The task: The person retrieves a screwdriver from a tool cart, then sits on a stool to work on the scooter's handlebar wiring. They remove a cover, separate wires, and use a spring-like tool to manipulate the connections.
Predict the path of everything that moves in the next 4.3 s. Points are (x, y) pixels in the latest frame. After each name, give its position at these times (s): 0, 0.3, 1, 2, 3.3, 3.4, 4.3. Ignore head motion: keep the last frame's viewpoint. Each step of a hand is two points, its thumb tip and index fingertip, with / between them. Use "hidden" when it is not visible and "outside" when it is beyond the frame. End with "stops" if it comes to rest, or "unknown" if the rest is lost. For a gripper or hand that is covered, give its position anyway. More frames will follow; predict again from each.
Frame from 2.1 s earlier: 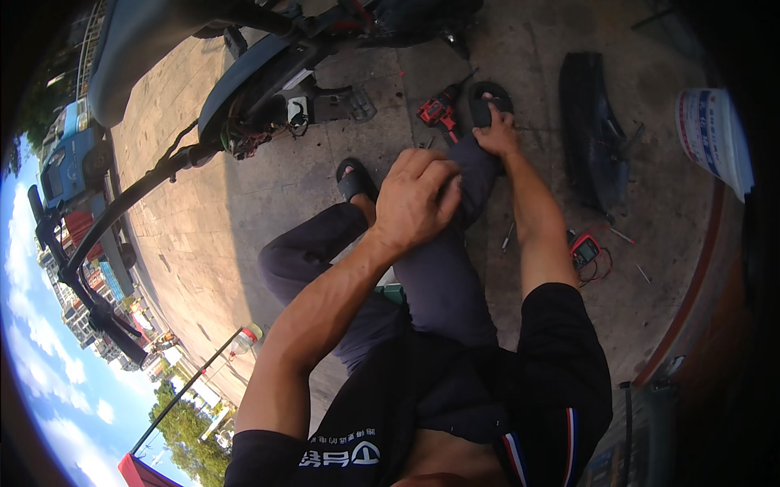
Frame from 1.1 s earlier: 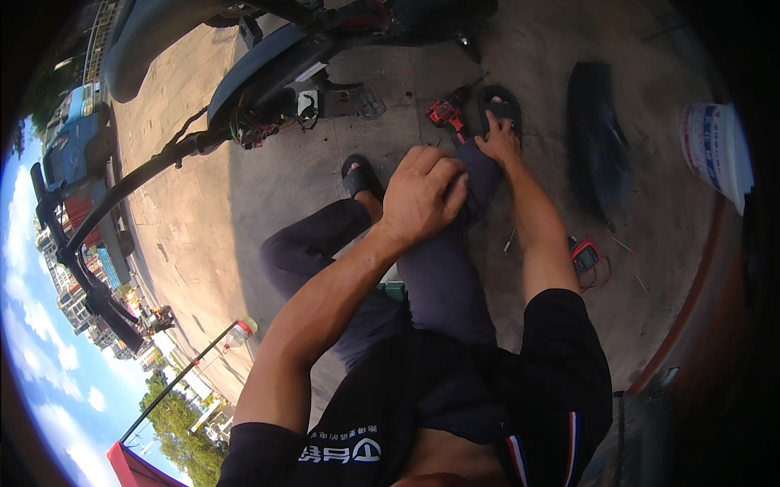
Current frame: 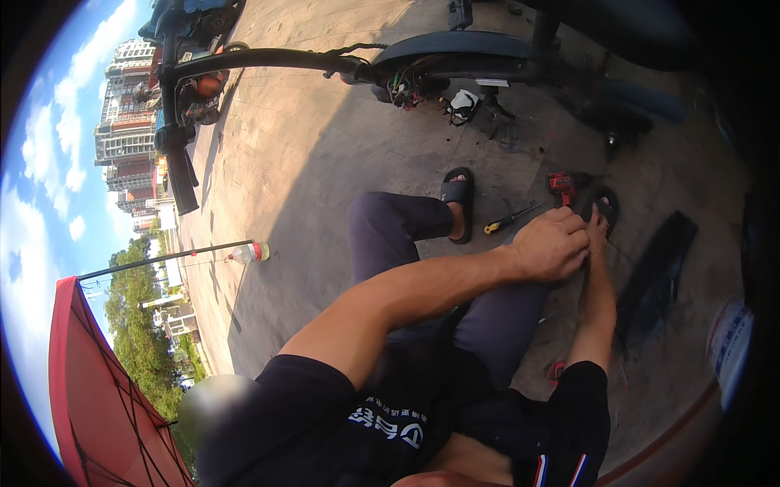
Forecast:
left hand: (579, 256)/(580, 244) (577, 255)/(581, 245) (570, 252)/(576, 244) (566, 248)/(574, 241) (561, 248)/(571, 243) (561, 247)/(570, 242) (554, 239)/(559, 232)

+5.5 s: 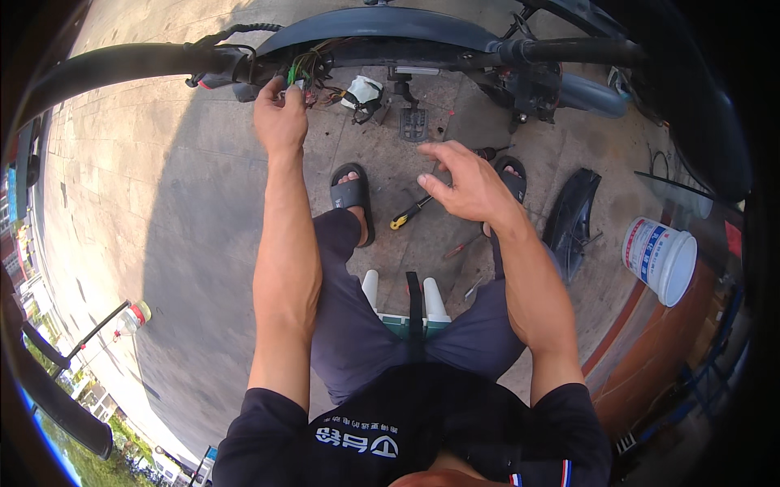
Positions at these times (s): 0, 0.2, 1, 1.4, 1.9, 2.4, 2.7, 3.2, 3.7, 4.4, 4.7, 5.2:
bundle of multicolored wires with connectors: (303, 75) (306, 75) (309, 72) (307, 76) (310, 78) (302, 78) (301, 72) (300, 68) (315, 74) (345, 85) (362, 84) (351, 80)
left hand: (295, 85)/(283, 80) (306, 90)/(291, 82) (311, 84)/(296, 79) (293, 81)/(289, 78) (317, 91)/(286, 71) (283, 82)/(274, 80) (285, 78)/(281, 78) (278, 82)/(281, 77) (324, 97)/(318, 89) (323, 77)/(316, 66) (342, 75)/(344, 69) (349, 82)/(336, 71)
right hand: (423, 179)/(424, 151) (410, 181)/(410, 151) (382, 170)/(381, 141) (361, 129)/(362, 112) (358, 106)/(355, 90) (356, 91)/(352, 81) (325, 89)/(324, 80) (332, 83)/(329, 79) (325, 83)/(326, 85) (356, 72)/(353, 75) (380, 70)/(374, 73) (368, 98)/(366, 102)

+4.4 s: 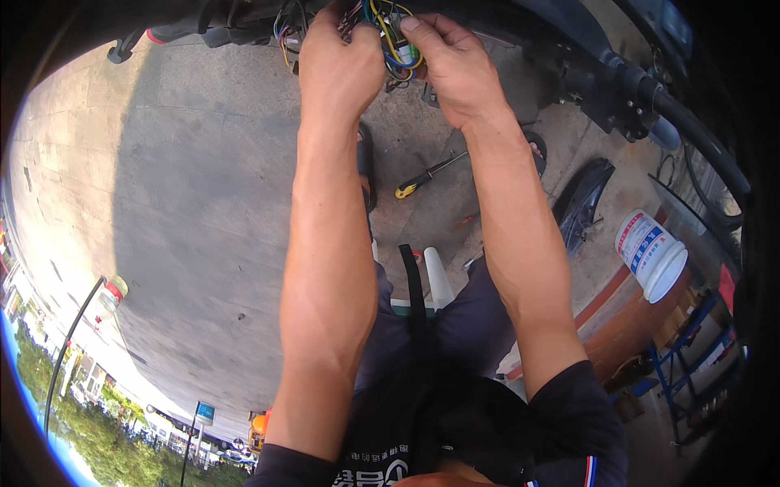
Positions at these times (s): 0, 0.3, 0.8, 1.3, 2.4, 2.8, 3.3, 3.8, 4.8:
bundle of multicolored wires with connectors: (388, 39) (418, 44) (393, 32) (352, 20) (337, 36) (330, 24) (318, 30) (324, 30) (329, 26)
left hand: (350, 22)/(337, 4) (388, 26)/(384, 15) (392, 35)/(368, 14) (340, 25)/(330, 21) (304, 14)/(301, 9) (337, 31)/(305, 16) (280, 14)/(278, 20) (280, 18)/(282, 22) (294, 20)/(300, 22)
right hand: (405, 23)/(394, 25) (446, 30)/(431, 29) (412, 59)/(404, 62) (403, 31)/(399, 17) (400, 48)/(391, 34) (377, 74)/(380, 45) (390, 60)/(391, 44) (365, 35)/(362, 29) (417, 20)/outside

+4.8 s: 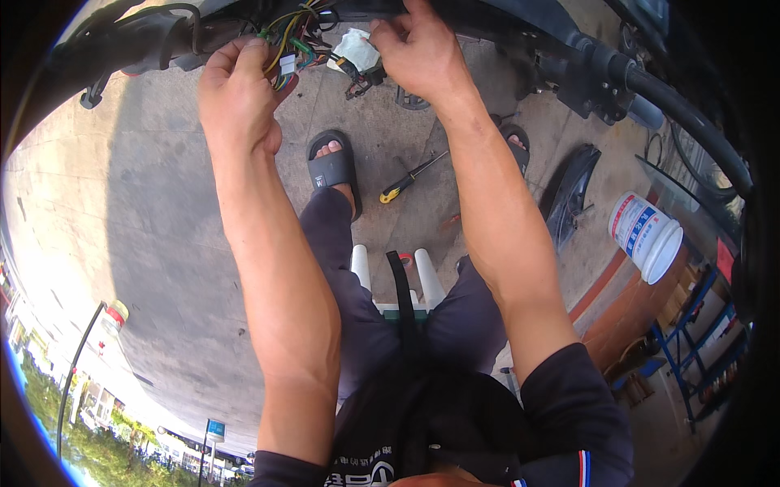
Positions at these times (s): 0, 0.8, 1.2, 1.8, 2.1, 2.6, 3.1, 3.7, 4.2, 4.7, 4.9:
bundle of multicolored wires with connectors: (290, 43) (303, 48) (295, 51) (287, 49) (286, 50) (285, 52) (286, 48) (290, 52) (273, 56) stops
left hand: (255, 42)/(263, 42) (293, 61)/(293, 50) (279, 51)/(279, 46) (241, 38)/(246, 32) (240, 37)/(243, 32) (259, 35)/(232, 37) (269, 49)/(257, 41) (288, 31)/(273, 33) (252, 34)/(254, 33) stops
right hand: (378, 26)/outside (404, 14)/(407, 10) (404, 13)/(403, 3) (359, 63)/(349, 56) (337, 63)/(327, 58) (325, 61)/(314, 47) (331, 35)/(311, 30) (350, 44)/(323, 31) (421, 168)/(408, 142) (395, 252)/(382, 223) (406, 238)/(395, 207)

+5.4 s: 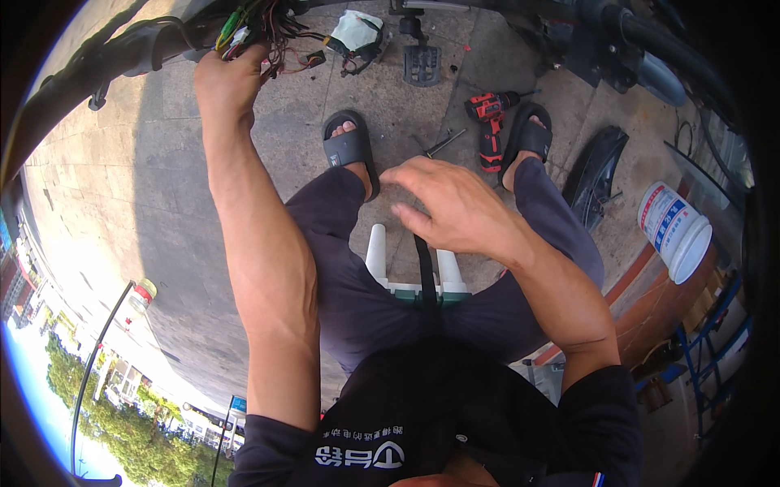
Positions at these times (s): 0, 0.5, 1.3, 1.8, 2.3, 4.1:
left hand: (265, 45)/(252, 47) (247, 37)/(245, 36) (233, 44)/(236, 35) (222, 35)/(225, 31) (219, 42)/(212, 39) (212, 37)/(216, 34)

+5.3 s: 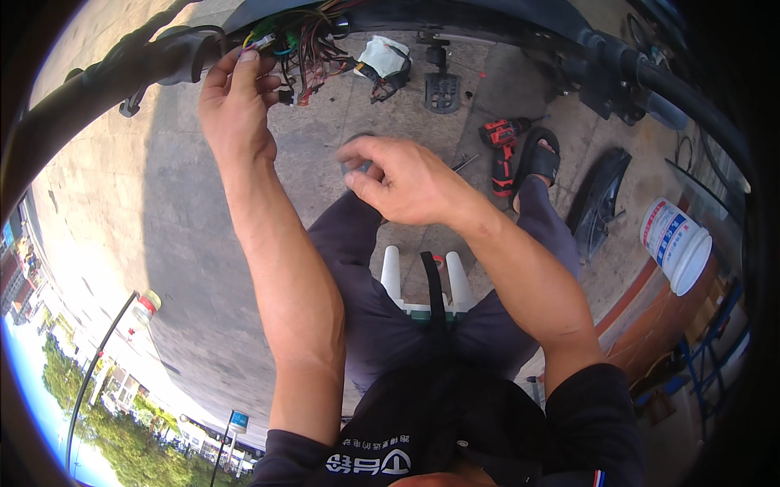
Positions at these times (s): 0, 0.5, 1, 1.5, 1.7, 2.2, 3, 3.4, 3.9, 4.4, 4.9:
bundle of multicolored wires with connectors: (299, 54) (300, 53) (300, 43) (307, 47) (310, 46) (316, 46) (325, 44) (329, 42) (332, 40) (335, 39) (282, 43)
left hand: (251, 52)/(251, 51) (254, 49)/(272, 58) (306, 61)/(283, 47) (306, 53)/(289, 53) (309, 46)/(295, 48) (311, 42)/(310, 42) (320, 42)/(300, 46) (322, 41)/(300, 42) (327, 38)/(326, 35) (331, 19)/(328, 26) (321, 26)/(325, 27)
right hand: (351, 179)/(346, 156) (347, 112)/(344, 94) (334, 80)/(332, 71) (349, 74)/(343, 65) (354, 71)/(346, 65) (369, 70)/(361, 70) (353, 64)/(353, 68) (358, 66)/(359, 66) (366, 26)/(358, 34) (381, 16)/(369, 28) (338, 96)/(333, 65)

